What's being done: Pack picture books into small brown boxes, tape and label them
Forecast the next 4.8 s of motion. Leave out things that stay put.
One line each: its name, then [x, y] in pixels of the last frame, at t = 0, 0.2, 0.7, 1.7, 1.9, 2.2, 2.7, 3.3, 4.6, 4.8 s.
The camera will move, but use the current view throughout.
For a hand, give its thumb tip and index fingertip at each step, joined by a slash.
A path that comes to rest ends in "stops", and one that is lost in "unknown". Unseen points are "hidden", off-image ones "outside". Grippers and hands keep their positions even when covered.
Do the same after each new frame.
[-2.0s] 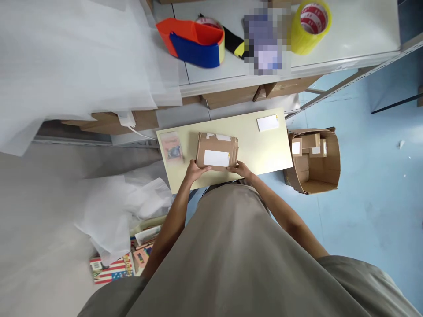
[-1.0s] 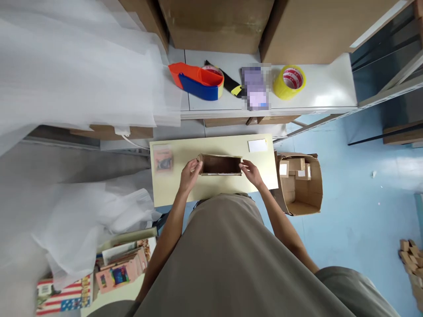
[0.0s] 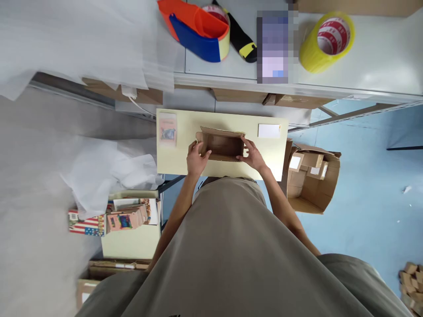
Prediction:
pink picture book in foam sleeve: [168, 129] [168, 129] [168, 129] [167, 131] [173, 136] [174, 147] [183, 153] [217, 149] stops
left hand: [209, 151]/[203, 143] [210, 156]/[201, 142] [205, 155]/[198, 144] [168, 143]/[166, 137] [172, 147]/[170, 143] [172, 150]/[173, 153] [167, 146]/[171, 136] [207, 146]/[217, 143] [210, 154]/[219, 150] [205, 153]/[209, 143]
right hand: [237, 157]/[239, 136] [240, 158]/[242, 136] [242, 153]/[246, 141] unknown

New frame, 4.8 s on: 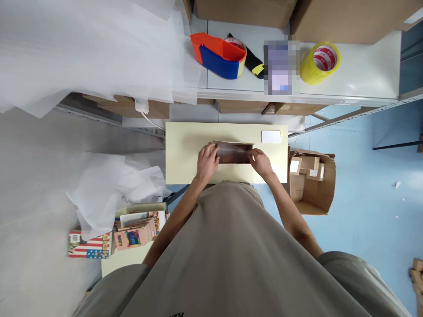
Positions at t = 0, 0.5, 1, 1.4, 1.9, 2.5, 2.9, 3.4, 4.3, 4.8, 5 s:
orange and blue tape dispenser: [220, 56] [220, 56] [220, 56] [220, 56] [220, 56] [220, 56] [218, 56] [216, 91] [217, 165] [217, 173] [217, 173]
left hand: [218, 158]/[222, 149] [229, 164]/[223, 148] [221, 156]/[220, 150] [218, 154]/[217, 151] [212, 158]/[214, 155] [211, 151]/[212, 146] [211, 93]/[219, 86] [206, 134]/[206, 131] [190, 163]/[201, 162] [197, 162]/[202, 165] [204, 163]/[206, 166]
right hand: [250, 156]/[246, 153] [249, 163]/[253, 144] [251, 158]/[249, 154] [249, 154]/[249, 153] [245, 160]/[247, 159] [247, 152]/[247, 150] [219, 74]/[220, 56] [211, 109]/[218, 104] [208, 178]/[216, 171] [212, 184]/[223, 180] [208, 178]/[224, 180]

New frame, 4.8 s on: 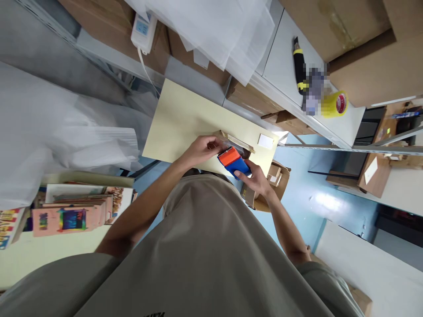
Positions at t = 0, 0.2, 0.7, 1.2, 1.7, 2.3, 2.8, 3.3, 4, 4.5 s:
small brown cardboard box: [235, 144] [235, 144] [235, 144] [224, 144] [224, 144] [229, 148] [230, 149] [231, 150] [236, 152] [234, 152]
orange and blue tape dispenser: [234, 162] [235, 162] [247, 157] [231, 148] [231, 149] [241, 153] [235, 153] [247, 158] [261, 165] [256, 164]
left hand: [228, 146]/[223, 150] [225, 148]/[221, 152] [210, 138]/[208, 143] [212, 140]/[212, 142] [227, 157]/[226, 136] [220, 152]/[223, 143] [219, 146]/[217, 141] stops
right hand: [234, 172]/[240, 171] [233, 165]/[241, 171] [241, 158]/[256, 168] [219, 145]/[236, 157] [222, 148]/[237, 157] [234, 152]/[247, 158] [235, 152]/[243, 151] unknown

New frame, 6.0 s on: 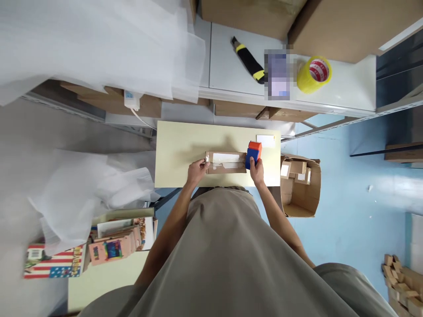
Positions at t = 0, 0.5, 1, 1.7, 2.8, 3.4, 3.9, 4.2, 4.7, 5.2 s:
small brown cardboard box: [226, 162] [210, 150] [208, 154] [208, 153] [208, 153] [208, 153] [209, 153] [210, 154] [211, 161] [212, 162]
orange and blue tape dispenser: [253, 155] [233, 161] [234, 176] [245, 185] [254, 169] [249, 166] [250, 167] [246, 172] [235, 179] [244, 183]
left hand: [208, 163]/[209, 162] [189, 163]/[190, 160] [201, 168]/[202, 160] [234, 182]/[236, 181] [221, 172]/[222, 172] [217, 163]/[209, 163] unknown
right hand: [251, 156]/[254, 163] [232, 160]/[232, 167] [229, 179]/[233, 182] [247, 193]/[249, 184] [256, 174]/[258, 164] [249, 171]/[254, 163] [249, 173]/[252, 164] [245, 178]/[246, 170] [236, 185]/[236, 177] [246, 189]/[246, 182]

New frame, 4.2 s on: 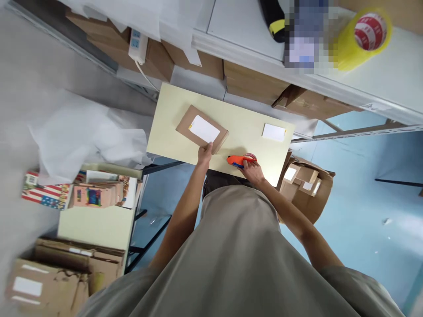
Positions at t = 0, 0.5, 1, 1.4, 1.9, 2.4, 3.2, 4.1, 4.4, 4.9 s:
small brown cardboard box: [202, 129] [202, 138] [204, 139] [204, 139] [202, 137] [207, 140] [213, 145] [211, 145] [210, 147] [202, 144]
orange and blue tape dispenser: [241, 162] [227, 166] [236, 173] [257, 166] [235, 143] [223, 150] [233, 169] [245, 168] [245, 158] [227, 165]
left hand: [212, 140]/[211, 143] [202, 146]/[195, 143] [204, 146]/[198, 145] [205, 145]/[199, 144] [204, 146]/[197, 139] unknown
right hand: [238, 168]/[242, 160] [226, 173]/[229, 165] [235, 180]/[238, 173] [255, 172]/[258, 166] [237, 148]/[238, 140] [226, 155]/[225, 149] [234, 175]/[233, 170] [250, 173]/[246, 167] [250, 164]/[248, 158] [228, 169]/[225, 165]

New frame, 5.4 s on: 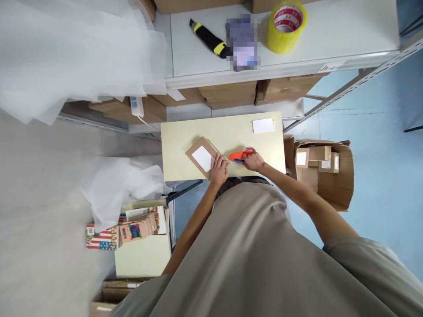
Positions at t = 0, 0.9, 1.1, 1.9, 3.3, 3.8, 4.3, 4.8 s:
small brown cardboard box: [206, 158] [195, 158] [195, 158] [195, 158] [209, 153] [210, 153] [223, 140] [227, 141]
orange and blue tape dispenser: [241, 156] [215, 109] [180, 45] stops
left hand: [224, 170]/[229, 164] [211, 130]/[209, 119] [188, 88]/[179, 63] [189, 126]/[185, 111] [200, 153]/[202, 153] [201, 154]/[202, 153] [205, 150]/[207, 148] [214, 161]/[213, 155]
right hand: [242, 162]/[245, 155] [217, 123]/[222, 116] [187, 72]/[187, 66] [191, 87]/[189, 72] [239, 154]/[239, 160] [232, 156]/[239, 160] [241, 149]/[244, 152] [248, 155]/[246, 153]

